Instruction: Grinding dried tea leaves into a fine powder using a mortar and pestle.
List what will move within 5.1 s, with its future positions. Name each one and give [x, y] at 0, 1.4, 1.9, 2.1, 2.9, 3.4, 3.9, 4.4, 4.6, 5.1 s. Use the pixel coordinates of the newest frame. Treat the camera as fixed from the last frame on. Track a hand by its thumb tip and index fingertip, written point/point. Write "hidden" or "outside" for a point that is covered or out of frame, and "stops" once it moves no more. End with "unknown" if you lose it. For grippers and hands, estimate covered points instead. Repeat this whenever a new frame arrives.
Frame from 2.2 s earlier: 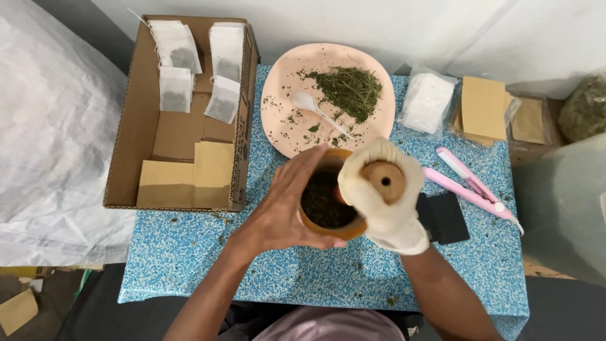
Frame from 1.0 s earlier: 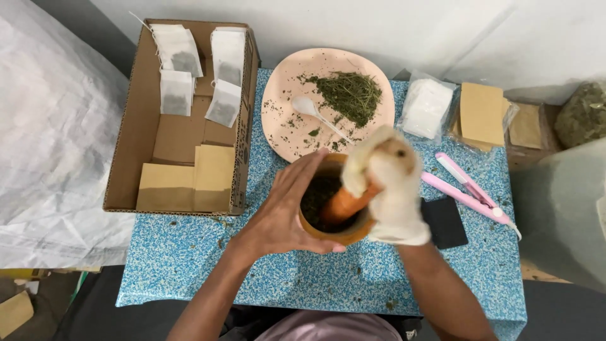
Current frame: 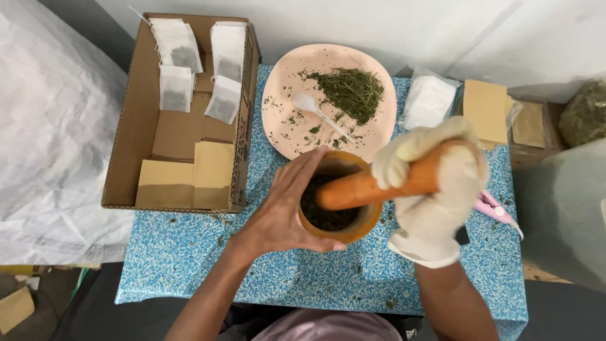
wooden pestle: [390, 180] [372, 196] [367, 196] [380, 195] [386, 187] [390, 191] [393, 199] [369, 188] [343, 181] [378, 179]
right hand: [439, 157]/[400, 158] [369, 192]/[361, 183] [366, 180]/[360, 174] [387, 174]/[372, 174] [426, 158]/[385, 154] [395, 188]/[391, 168] [374, 192]/[379, 173] [352, 176]/[365, 156] [337, 173]/[335, 169] [370, 183]/[371, 151]

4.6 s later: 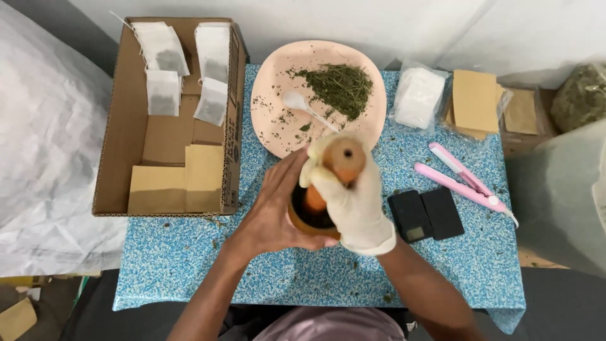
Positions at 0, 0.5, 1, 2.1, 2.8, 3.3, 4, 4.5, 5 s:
wooden pestle: [330, 177] [362, 174] [369, 188] [342, 191] [334, 195] [343, 182] [365, 194] [343, 198] [353, 189]
right hand: [325, 170]/[322, 166] [353, 179]/[354, 146] [347, 178]/[356, 156] [316, 183]/[318, 190] [306, 183]/[309, 195] [321, 160]/[320, 176] [346, 173]/[340, 186] [320, 179]/[324, 198] [323, 179]/[320, 184]

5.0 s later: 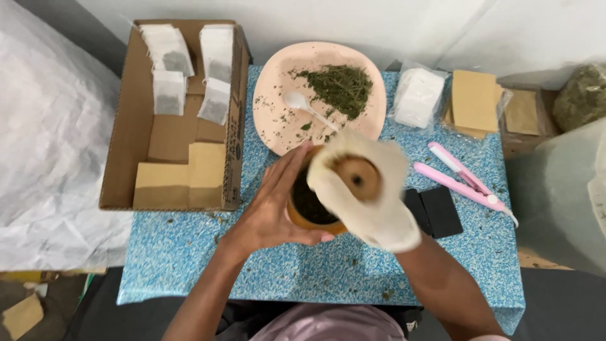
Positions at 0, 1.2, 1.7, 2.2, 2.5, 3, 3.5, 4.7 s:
wooden pestle: [346, 182] [348, 178] [345, 169] [341, 171] [351, 178] [340, 174] [344, 184] [367, 168]
right hand: [317, 172]/[314, 177] [330, 185]/[328, 189] [317, 165]/[320, 175] [312, 157]/[314, 162] [320, 165]/[319, 168] [309, 162]/[312, 164] [328, 165]/[328, 176] [357, 144]/[358, 144]

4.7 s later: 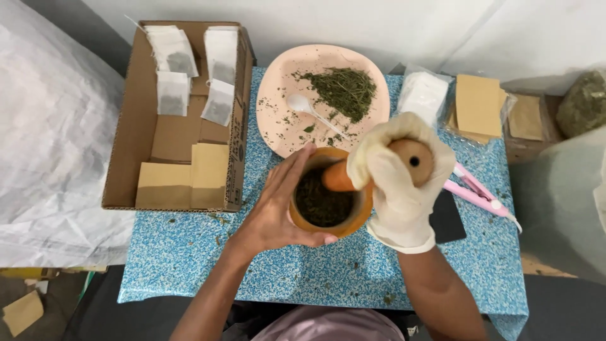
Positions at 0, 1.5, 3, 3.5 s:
wooden pestle: [373, 169] [368, 183] [351, 169] [394, 206]
left hand: [332, 243]/[308, 146] [316, 255]/[308, 154] [334, 253]/[316, 151] [333, 251]/[309, 156]
right hand: [363, 145]/[365, 145] [359, 162]/[355, 169] [332, 140]/[337, 149] [409, 181]/[396, 191]

